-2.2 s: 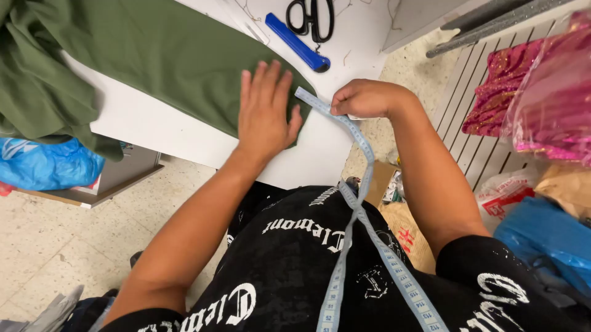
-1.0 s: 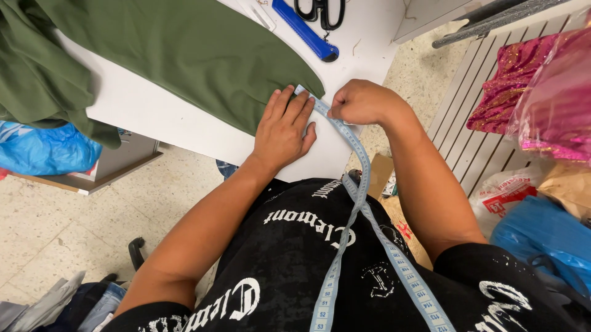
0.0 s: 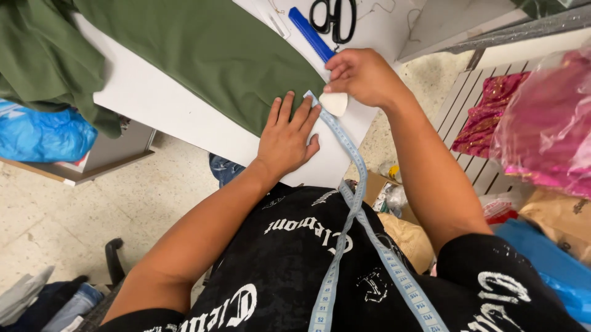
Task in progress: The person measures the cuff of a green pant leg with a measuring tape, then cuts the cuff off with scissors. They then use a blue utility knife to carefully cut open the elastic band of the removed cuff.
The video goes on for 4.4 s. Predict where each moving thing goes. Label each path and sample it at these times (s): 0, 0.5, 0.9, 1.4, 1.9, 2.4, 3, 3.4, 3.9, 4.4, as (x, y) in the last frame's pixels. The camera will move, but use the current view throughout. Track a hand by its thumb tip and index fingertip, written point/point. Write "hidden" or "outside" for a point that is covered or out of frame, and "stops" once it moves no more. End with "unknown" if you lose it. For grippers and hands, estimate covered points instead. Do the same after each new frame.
green pants: (175, 41) (178, 44) (179, 44) (179, 46) (179, 42) (178, 45) (188, 55) (195, 59) (197, 63) (193, 60)
white tailor's chalk: (334, 103) (343, 121) (336, 138) (343, 135) (341, 133) (342, 96) (306, 96) (307, 93) (302, 99) (311, 91)
left hand: (317, 133)/(319, 106) (317, 134)/(323, 108) (316, 136)/(322, 112) (314, 136)/(321, 112) (316, 137)/(321, 113) (315, 137)/(322, 112) (318, 143)/(321, 112) stops
right hand: (324, 91)/(327, 73) (352, 111)/(331, 100) (325, 129)/(325, 129) (330, 126)/(333, 128) (328, 123)/(335, 125) (341, 105)/(330, 89) (312, 92)/(302, 95) (331, 85)/(306, 89) (320, 94)/(300, 98) (321, 86)/(312, 90)

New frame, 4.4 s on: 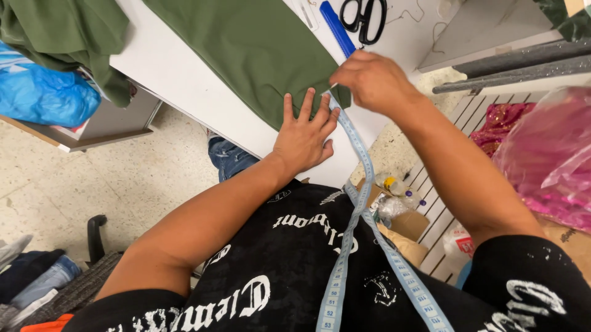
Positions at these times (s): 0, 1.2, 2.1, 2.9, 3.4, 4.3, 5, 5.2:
green pants: (220, 37) (221, 46) (224, 48) (227, 49) (226, 48) (236, 59) (235, 58) (237, 62)
light blue measuring tape: (369, 175) (349, 189) stops
white tailor's chalk: (333, 86) hidden hidden hidden hidden (298, 123) hidden hidden
left hand: (332, 143)/(337, 109) (311, 151)/(318, 125) (304, 156)/(318, 138) (306, 157)/(318, 136) stops
right hand: (344, 82)/(334, 85) (328, 137)/(324, 139) (330, 151)/(326, 154) (328, 151)/(325, 152) (328, 151)/(326, 152) (304, 118)/(294, 121) (316, 111)/(300, 119) (309, 119)/(291, 126)

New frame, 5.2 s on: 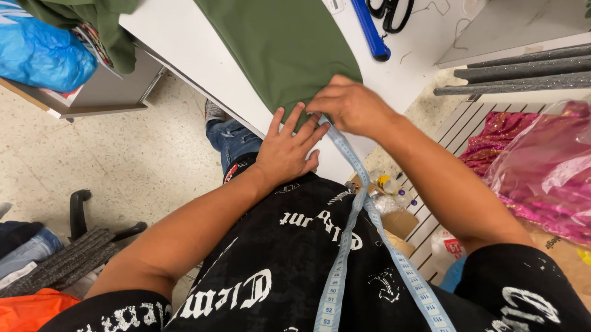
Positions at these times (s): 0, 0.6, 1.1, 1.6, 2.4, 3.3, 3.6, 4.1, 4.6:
green pants: (257, 37) (252, 25) (240, 5) outside (232, 0) (235, 2) (245, 16) (247, 17) (251, 22)
white tailor's chalk: hidden hidden (378, 124) hidden hidden (345, 97) (333, 103) hidden hidden
left hand: (317, 149)/(330, 123) (317, 149)/(330, 123) (318, 149)/(332, 124) (337, 119)/(350, 108) (332, 126)/(341, 118) (332, 131)/(342, 115) (329, 133)/(340, 115) stops
right hand: (325, 105)/(307, 111) (328, 101)/(312, 110) (373, 135)/(360, 125) (357, 138)/(351, 159) (350, 137)/(351, 149) (350, 102)/(339, 91) (347, 96)/(329, 98) (348, 94)/(330, 99) (339, 104)/(322, 105)

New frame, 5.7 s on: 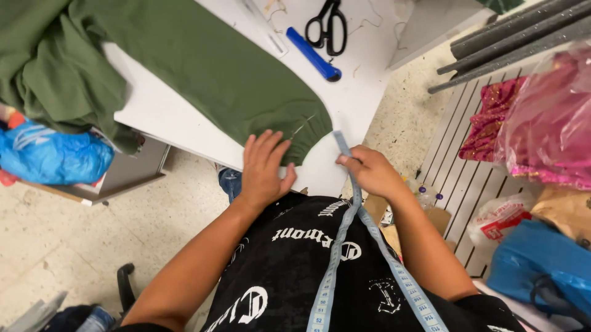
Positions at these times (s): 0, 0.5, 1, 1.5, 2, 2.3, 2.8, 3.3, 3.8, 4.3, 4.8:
green pants: (166, 55) (165, 60) (133, 34) (114, 16) outside (93, 1) (93, 1) (105, 8) (116, 12) (111, 14) (112, 16)
light blue measuring tape: (356, 198) (366, 210) (333, 200) (301, 195) (301, 195) (197, 167) (210, 220) (53, 199) stops
white tailor's chalk: hidden (358, 167) (335, 136) (341, 112) (348, 87) (352, 71) (344, 88) (337, 104) stops
black scissors: (328, 20) (328, 20) (328, 20) (328, 20) (328, 20) (328, 20) (329, 13) (269, 176) (253, 171) stops
left hand: (291, 164)/(288, 141) (288, 128)/(300, 118) (256, 87)/(251, 56) (259, 81)/(254, 42) (230, 94)/(233, 48) (181, 146)/(182, 162) (91, 121)/(114, 113) (244, 94)/(250, 62) (250, 93)/(252, 66) stops
right hand: (342, 159)/(344, 166) (343, 164)/(347, 173) (329, 140)/(338, 120) (285, 99)/(293, 73) (318, 104)/(334, 90) (327, 85)/(345, 71) (297, 26)/(325, 27) (239, 213)/(249, 193) (213, 189)/(235, 184) (214, 185)/(225, 182) (215, 191)/(222, 192)

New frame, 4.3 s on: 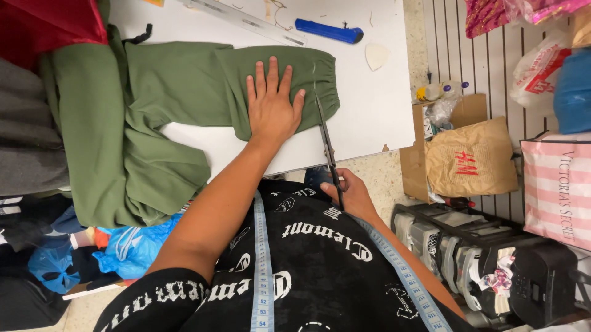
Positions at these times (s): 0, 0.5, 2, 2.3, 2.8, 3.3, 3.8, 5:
black scissors: (330, 155) (332, 158) (331, 152) (330, 145) (331, 148) (333, 147) (333, 144) (335, 140)
left hand: (302, 92)/(289, 67) (302, 91)/(289, 67) (307, 103)/(292, 77) (308, 106)/(292, 81) (311, 107)/(292, 80) (320, 125)/(297, 93) (325, 130)/(297, 93) (327, 134)/(297, 93)
right hand: (323, 184)/(326, 178) (324, 189)/(328, 187) (323, 181)/(329, 184) (320, 167)/(323, 170) (319, 170)/(324, 174) (324, 172)/(327, 175) (320, 167)/(326, 170) (328, 168)/(330, 167)

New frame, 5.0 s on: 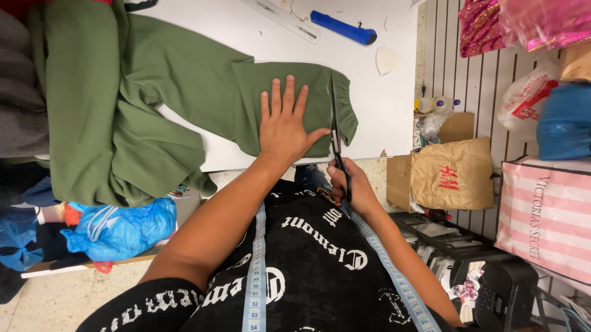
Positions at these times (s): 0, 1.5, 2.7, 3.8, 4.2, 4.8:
black scissors: (336, 140) (338, 136) (334, 124) (330, 114) (329, 114) (327, 105)
left hand: (331, 134)/(305, 88) (334, 123)/(315, 73) (333, 118)/(314, 76) (331, 117)/(314, 76) stops
right hand: (328, 167)/(329, 166) (332, 165)/(337, 165) (326, 150)/(330, 153) (321, 137)/(327, 144) (320, 136)/(327, 145) (320, 127)/(326, 137)

